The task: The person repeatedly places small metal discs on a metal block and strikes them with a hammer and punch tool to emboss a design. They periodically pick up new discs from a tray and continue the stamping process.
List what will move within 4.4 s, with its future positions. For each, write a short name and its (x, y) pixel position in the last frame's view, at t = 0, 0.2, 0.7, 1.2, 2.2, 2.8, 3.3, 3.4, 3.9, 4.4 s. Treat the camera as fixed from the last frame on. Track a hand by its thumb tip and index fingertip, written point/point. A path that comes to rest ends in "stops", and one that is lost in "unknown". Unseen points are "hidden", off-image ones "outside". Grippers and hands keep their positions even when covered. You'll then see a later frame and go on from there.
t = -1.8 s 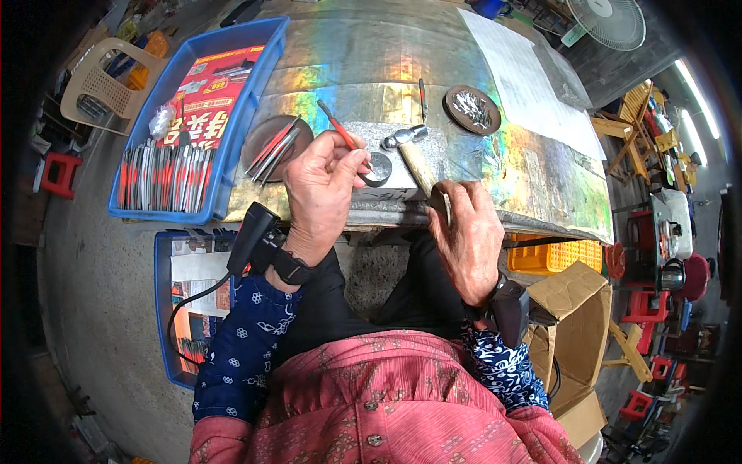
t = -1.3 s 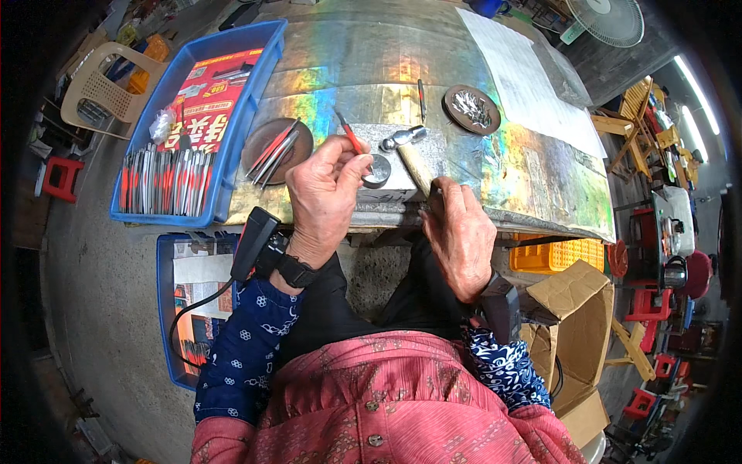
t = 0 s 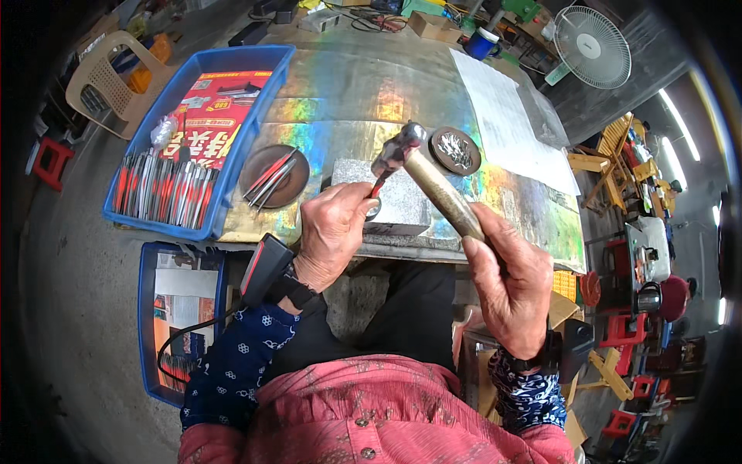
ball-peen hammer with wooden handle: (436, 188) (611, 172) (453, 196) (418, 207) (408, 201) (408, 201) (409, 214) stops
slim red and steel tool: (378, 187) (377, 188) (372, 185) (270, 166) hidden hidden hidden hidden hidden hidden
left hand: (372, 199)/(370, 188) (372, 198)/(371, 188) (366, 196)/(367, 187) (282, 189)/(282, 176) (250, 185)/(255, 173) (164, 178)/(165, 152) (156, 179)/(156, 156) (153, 180)/(151, 159) (152, 169)/(145, 167) (279, 164)/(285, 166)
right hand: (475, 250)/(479, 210) (529, 246)/(544, 194) (475, 244)/(480, 214) (440, 241)/(442, 215) (417, 249)/(429, 212) (418, 245)/(430, 212) (439, 231)/(447, 217) (451, 225)/(455, 215) (462, 207)/(465, 193) (461, 213)/(461, 203)

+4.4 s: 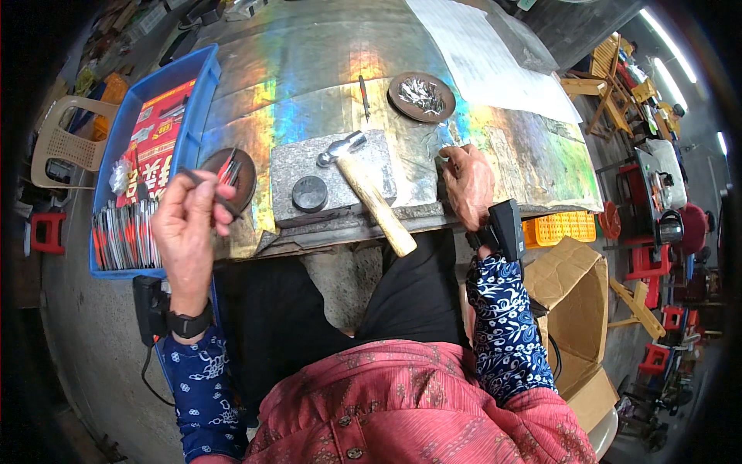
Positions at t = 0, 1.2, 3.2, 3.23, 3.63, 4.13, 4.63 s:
slim red and steel tool: (210, 191) (276, 176) (268, 171) (266, 172) (269, 185) (282, 207) (279, 214)
small metal tip piece: hidden hidden hidden hidden (408, 199) (337, 241) (336, 242)
left hand: (206, 181)/(215, 179) (285, 186)/(284, 175) (288, 191)/(283, 177) (286, 192)/(283, 178) (287, 195)/(289, 183) (295, 219)/(304, 203) (292, 224)/(303, 208)
right hand: (445, 166)/(443, 155) (439, 167)/(447, 163) (440, 184)/(440, 182) (440, 184)/(440, 182) (417, 192)/(415, 186) (349, 244)/(347, 239) (344, 247)/(349, 241)

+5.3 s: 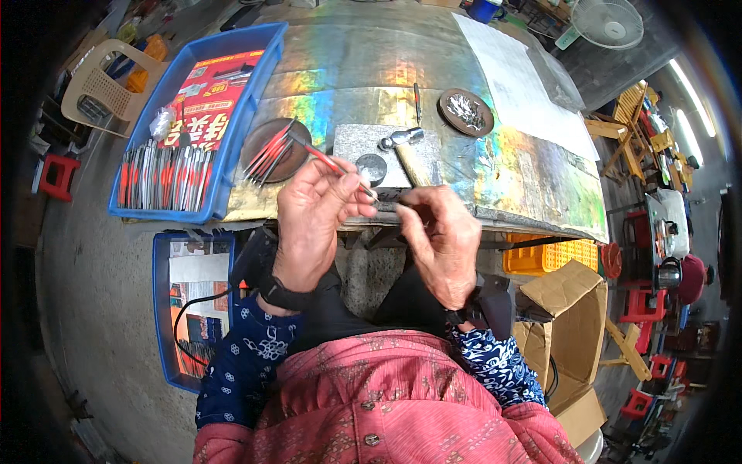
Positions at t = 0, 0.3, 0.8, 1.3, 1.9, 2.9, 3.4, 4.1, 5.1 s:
ball-peen hammer with wooden handle: (413, 166) (413, 169) (414, 169) (461, 148) (495, 127) (451, 155) (429, 170) (415, 164) (417, 174)
slim red and steel tool: (332, 165) (334, 135) (350, 140) (378, 156) (382, 154) (376, 149) (269, 144) (274, 147) hidden
left hand: (353, 174)/(353, 166) (358, 153)/(355, 144) (365, 157)/(365, 150) (374, 166)/(370, 157) (377, 167)/(373, 156) (375, 162)/(371, 148) (277, 163)/(272, 142) (266, 172)/(269, 162) (174, 165)/(173, 143)
right hand: (400, 212)/(411, 203) (428, 215)/(439, 183) (426, 216)/(436, 183) (475, 199)/(484, 173) (504, 213)/(505, 164) (481, 205)/(483, 177) (454, 204)/(457, 177) (429, 213)/(441, 173) (434, 210)/(444, 183)

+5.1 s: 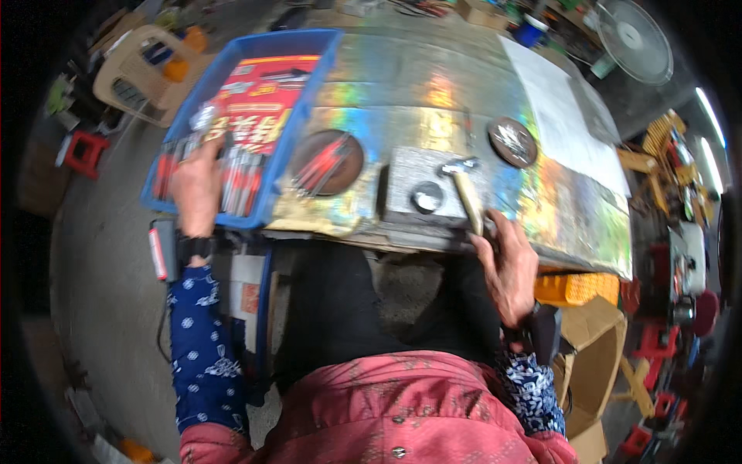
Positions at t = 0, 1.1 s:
left hand: (216, 162)/(217, 140) (299, 144)/(304, 135)
right hand: (480, 239)/(492, 214) (516, 204)/(518, 203)

